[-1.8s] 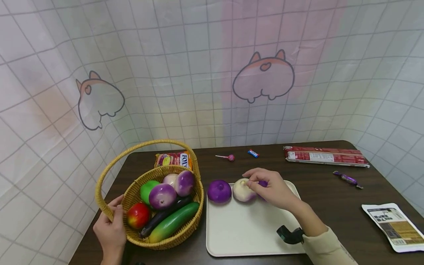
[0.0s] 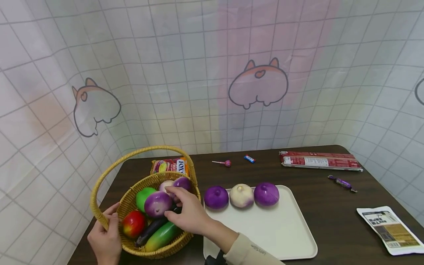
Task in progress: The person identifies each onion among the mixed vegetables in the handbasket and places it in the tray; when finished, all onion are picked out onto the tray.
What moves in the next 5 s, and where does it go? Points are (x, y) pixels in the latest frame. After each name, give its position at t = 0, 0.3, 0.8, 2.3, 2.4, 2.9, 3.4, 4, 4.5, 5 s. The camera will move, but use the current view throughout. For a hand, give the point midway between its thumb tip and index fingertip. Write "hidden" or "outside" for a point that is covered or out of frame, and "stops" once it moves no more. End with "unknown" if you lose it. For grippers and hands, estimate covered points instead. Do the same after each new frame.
white and purple onion: (158, 205) (157, 206) (151, 211) (163, 212) (166, 213) (176, 216) (188, 216) (209, 212) (216, 210) (222, 208)
right hand: (166, 197) (162, 199) (152, 206) (163, 209) (163, 210) (172, 209) (185, 210) (203, 207) (210, 207) (215, 206)

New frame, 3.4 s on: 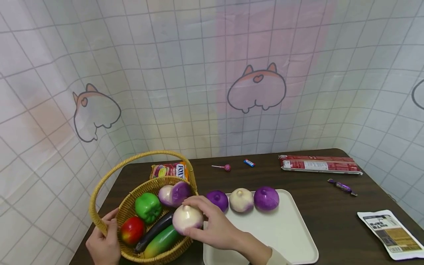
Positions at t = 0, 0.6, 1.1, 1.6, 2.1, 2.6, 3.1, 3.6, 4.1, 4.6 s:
white and purple onion: (187, 220) (208, 216) (215, 214) (221, 212) (219, 220) (217, 231) (218, 234) (216, 234) (216, 232) (210, 236)
right hand: (184, 215) (203, 211) (209, 212) (214, 210) (214, 219) (215, 227) (216, 229) (216, 228) (216, 226) (217, 222)

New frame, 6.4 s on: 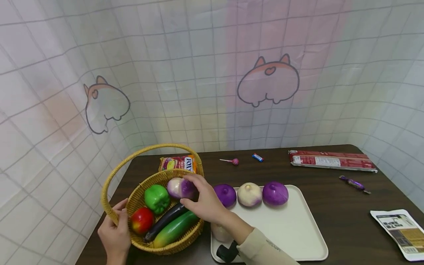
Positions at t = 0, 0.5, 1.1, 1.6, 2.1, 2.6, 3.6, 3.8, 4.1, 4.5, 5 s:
cream and purple onion: (187, 188) (188, 189) (186, 191) (169, 201) (164, 206) (164, 207) (190, 196) (196, 194) (201, 194) (210, 199) (224, 202)
right hand: (183, 186) (182, 185) (180, 188) (172, 194) (167, 199) (165, 199) (190, 193) (197, 192) (200, 194) (210, 195) (222, 197)

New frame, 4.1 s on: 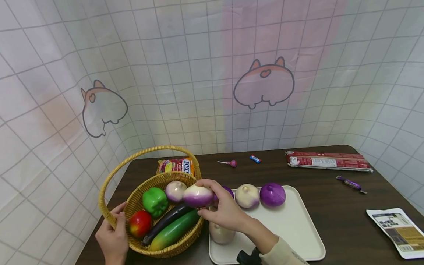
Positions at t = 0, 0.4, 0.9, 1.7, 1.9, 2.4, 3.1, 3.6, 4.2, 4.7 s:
cream and purple onion: (198, 196) (208, 201) (222, 203) (246, 213) (249, 215) (255, 215) (256, 220) (254, 223) (252, 224) (251, 225)
right hand: (197, 196) (208, 196) (219, 199) (243, 210) (246, 211) (252, 212) (251, 217) stops

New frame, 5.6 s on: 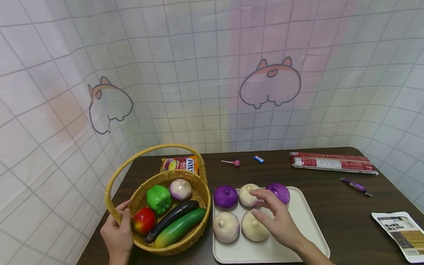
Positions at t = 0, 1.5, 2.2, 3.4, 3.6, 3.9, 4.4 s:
right hand: (249, 199) (182, 191) (180, 183) (177, 186) (177, 186) (177, 185) (174, 183)

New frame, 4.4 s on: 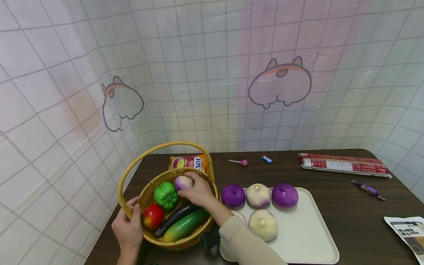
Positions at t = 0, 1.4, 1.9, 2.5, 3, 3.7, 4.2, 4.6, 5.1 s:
white and purple onion: (184, 185) (202, 194) (208, 197) (233, 197) (251, 199) (281, 203) (299, 201) (312, 202) (316, 206)
right hand: (182, 181) (198, 190) (205, 192) (230, 192) (250, 196) (279, 199) (298, 197) (309, 197) (312, 201)

